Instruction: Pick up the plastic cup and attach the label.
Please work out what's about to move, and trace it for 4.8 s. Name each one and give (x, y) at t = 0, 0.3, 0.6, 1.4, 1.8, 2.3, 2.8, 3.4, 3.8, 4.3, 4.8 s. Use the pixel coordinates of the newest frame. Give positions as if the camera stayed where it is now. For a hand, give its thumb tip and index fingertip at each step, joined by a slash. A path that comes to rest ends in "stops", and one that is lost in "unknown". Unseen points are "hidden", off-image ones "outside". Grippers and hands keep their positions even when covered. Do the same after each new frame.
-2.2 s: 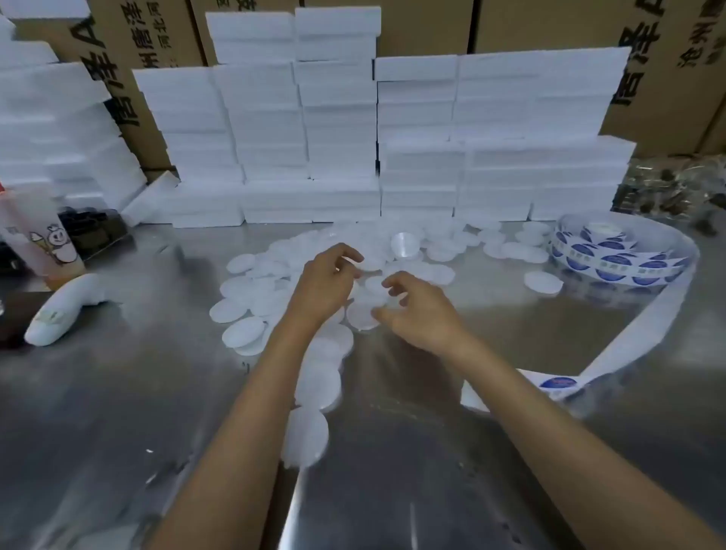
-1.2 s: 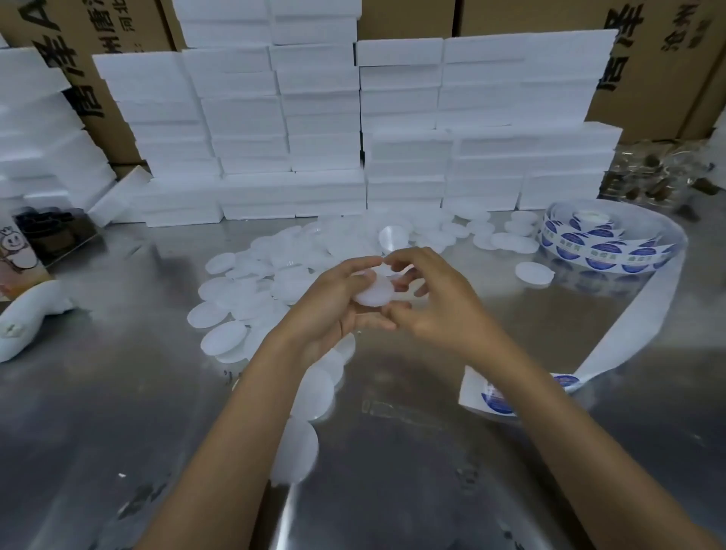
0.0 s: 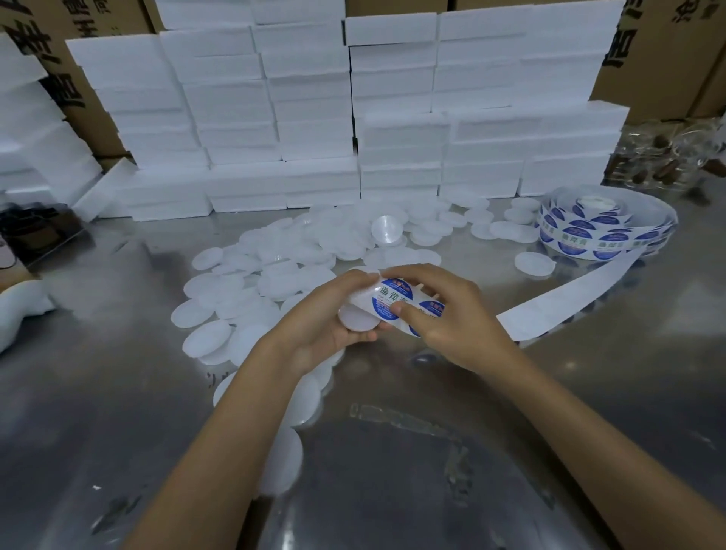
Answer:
small round white plastic cup: (358, 314) (359, 315) (352, 310) (367, 265) (382, 268) (378, 264) (406, 275) (405, 276) (401, 280) (507, 234) (679, 318)
left hand: (380, 276)/(394, 285) (378, 280)/(391, 291) (366, 280)/(368, 290) (327, 231)/(380, 237) (344, 230)/(397, 241) (344, 234)/(393, 239) (410, 277)/(420, 246) (396, 264)/(396, 256) (399, 272)/(390, 258) (363, 257)/(377, 237) (354, 266)/(369, 254)
right hand: (393, 305)/(386, 273) (396, 309)/(388, 285) (404, 302)/(403, 293) (369, 270)/(389, 251) (376, 271)/(396, 252) (370, 278)/(424, 259) (431, 251)/(426, 289) (426, 260)/(425, 295) (410, 269)/(440, 307) (517, 237)/(492, 274) (632, 301)/(611, 285)

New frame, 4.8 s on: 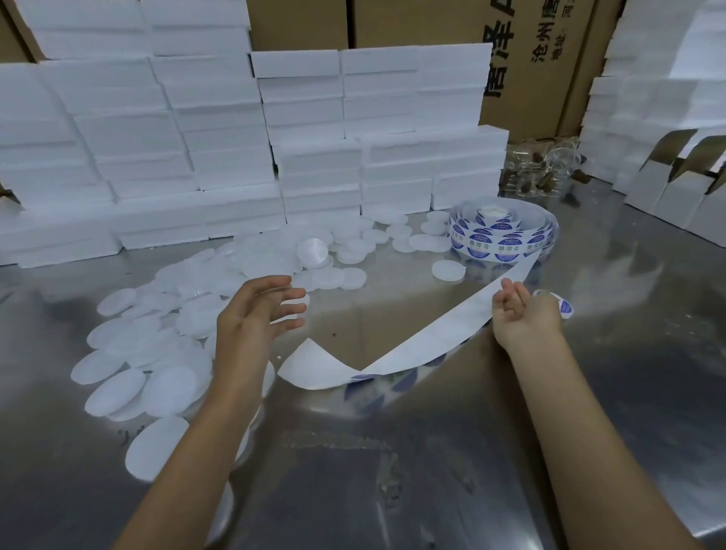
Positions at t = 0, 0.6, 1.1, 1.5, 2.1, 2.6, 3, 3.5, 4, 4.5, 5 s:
roll of blue and white labels with trailing strip: (465, 320) (465, 320) (465, 320) (465, 320) (457, 299) (448, 304) stops
small round white plastic cup: (448, 270) (448, 270) (400, 267) (291, 287) (267, 290) (276, 307) (270, 309) (254, 302) (314, 292) (321, 293) (319, 288)
left hand: (274, 294)/(288, 280) (265, 298)/(285, 287) (272, 295)/(282, 281) (299, 283)/(301, 258) (308, 295)/(285, 262) (310, 309)/(292, 282) (303, 309)/(281, 284) (283, 307)/(263, 272) (258, 263)/(323, 263) (284, 270)/(326, 264) (273, 267)/(326, 260)
right hand: (524, 295)/(508, 283) (447, 271)/(457, 258) (394, 265)/(391, 274) (322, 273)/(310, 285) (342, 341)/(338, 339) (325, 333)/(331, 293) (324, 324)/(320, 313) (356, 291)/(365, 276) (309, 292)/(327, 277) (314, 290)/(329, 274) (296, 298)/(345, 304)

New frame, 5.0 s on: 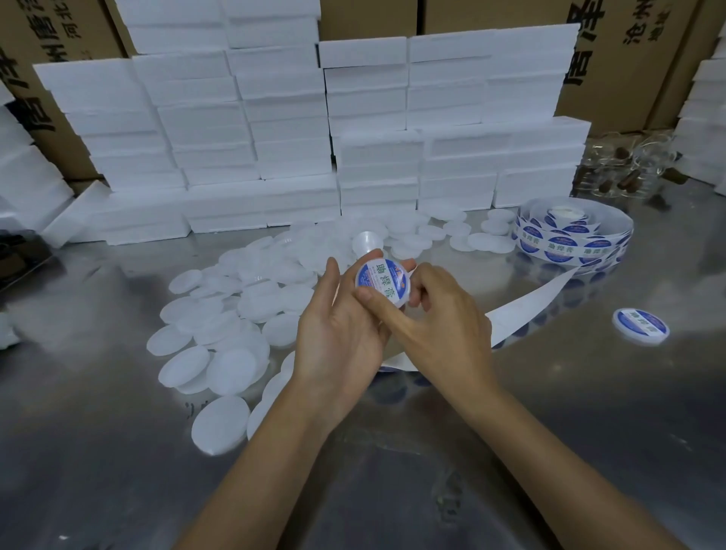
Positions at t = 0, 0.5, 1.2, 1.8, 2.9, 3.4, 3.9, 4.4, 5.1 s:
roll of blue and white labels with trailing strip: (522, 310) (522, 310) (522, 310) (522, 310) (522, 310) (522, 310) (522, 310) (493, 311) (500, 311)
small round white plastic cup: (382, 284) (394, 298) (399, 308) (389, 297) (603, 304) stops
small round white plastic cup: (408, 274) (408, 274) (408, 274) (408, 274) (408, 274) (426, 271) (346, 292) (313, 286) (324, 296)
left hand: (338, 259)/(391, 255) (399, 305)/(383, 275) (399, 307)/(394, 276) (394, 301)/(383, 267) (346, 300)/(362, 283) (332, 296)/(347, 278) (356, 290)/(357, 254) (335, 287)/(326, 259) (357, 303)/(338, 273)
right hand: (360, 292)/(407, 302) (414, 266)/(425, 307) (409, 272)/(413, 312) (398, 287)/(390, 315) (473, 270)/(466, 254) (419, 275)/(445, 239) (344, 310)/(362, 254) (383, 348)/(374, 339) (383, 326)/(362, 308)

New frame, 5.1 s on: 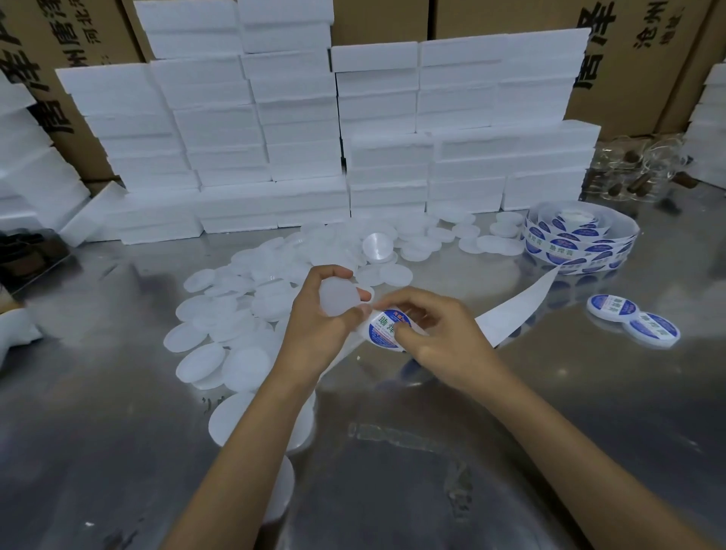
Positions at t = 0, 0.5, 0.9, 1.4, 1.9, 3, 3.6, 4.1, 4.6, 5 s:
roll of blue and white labels with trailing strip: (513, 312) (513, 311) (515, 315) (528, 315) stops
small round white plastic cup: (338, 296) (339, 298) (337, 300) (330, 293) (384, 272) (410, 277) (413, 294) (425, 292) (420, 299) (606, 294)
left hand: (369, 303)/(351, 274) (367, 306)/(349, 277) (366, 303)/(347, 278) (349, 281)/(337, 264) (330, 242)/(379, 242) (338, 247)/(395, 244) (383, 280)/(371, 279) (401, 292)/(390, 263) (373, 274)/(378, 267) (360, 289)/(369, 272)
right hand: (395, 326)/(375, 308) (390, 322)/(378, 307) (388, 325)/(380, 324) (407, 289)/(422, 275) (377, 277)/(401, 254) (369, 281)/(396, 299) (390, 281)/(413, 317) (411, 262)/(398, 300) (405, 277)/(405, 321) (569, 296)/(554, 289)

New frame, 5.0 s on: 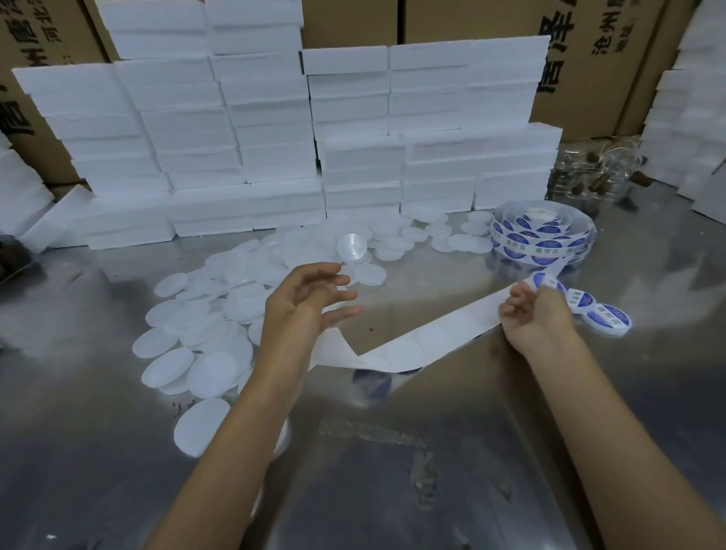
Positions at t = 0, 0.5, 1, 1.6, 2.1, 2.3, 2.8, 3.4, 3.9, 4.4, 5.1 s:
roll of blue and white labels with trailing strip: (471, 321) (471, 321) (471, 321) (471, 321) (469, 312) (473, 309) (466, 307) (477, 310) (466, 313) stops
small round white plastic cup: (547, 286) (503, 307) stops
small round white plastic cup: (370, 274) (370, 274) (345, 276) (332, 289) (311, 289) (305, 287) (313, 298) (308, 298) (302, 279) (318, 276) (322, 275)
left hand: (330, 288)/(339, 272) (311, 300)/(324, 283) (303, 298)/(312, 282) (338, 274)/(362, 273) (321, 284)/(330, 257) (339, 288)/(325, 256) (346, 299)/(333, 272) (338, 297)/(321, 269) (268, 247)/(294, 235) (276, 248)/(328, 245) (276, 249)/(333, 247)
right hand: (531, 290)/(517, 284) (387, 280)/(398, 264) (367, 282)/(363, 279) (341, 272)/(348, 266) (378, 375)/(371, 363) (376, 336)/(373, 342) (371, 325)/(353, 303) (371, 312)/(375, 300) (354, 267)/(375, 251) (320, 276)/(342, 261) (311, 285)/(358, 272)

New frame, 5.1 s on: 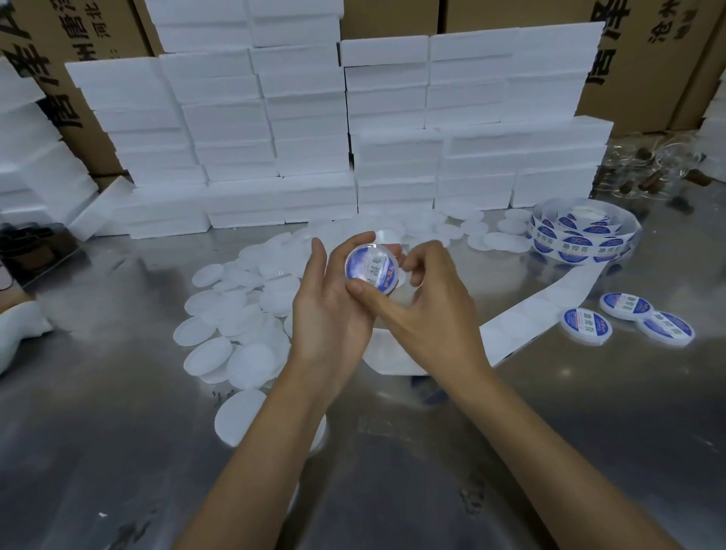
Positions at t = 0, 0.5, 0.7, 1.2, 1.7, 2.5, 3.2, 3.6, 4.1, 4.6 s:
small round white plastic cup: (371, 270) (399, 277) (387, 281) (404, 285) (399, 285) (585, 277) (598, 310) stops
small round white plastic cup: hidden hidden hidden hidden hidden (367, 292) (367, 292) (357, 300) (336, 287) (333, 282)
left hand: (321, 242)/(377, 242) (402, 284)/(403, 247) (396, 283)/(371, 262) (416, 301)/(400, 257) (393, 283)/(395, 257) (376, 276)/(363, 254) (317, 284)/(325, 265) (313, 284)/(323, 266) (336, 263)/(350, 253) (355, 280)/(347, 253)
right hand: (356, 280)/(403, 269) (422, 248)/(419, 294) (412, 259)/(413, 297) (424, 258)/(412, 291) (412, 267)/(411, 306) (570, 274)/(548, 282) (394, 289)/(389, 279) (367, 286)/(370, 290) (343, 296)/(329, 281) (426, 368)/(416, 355)

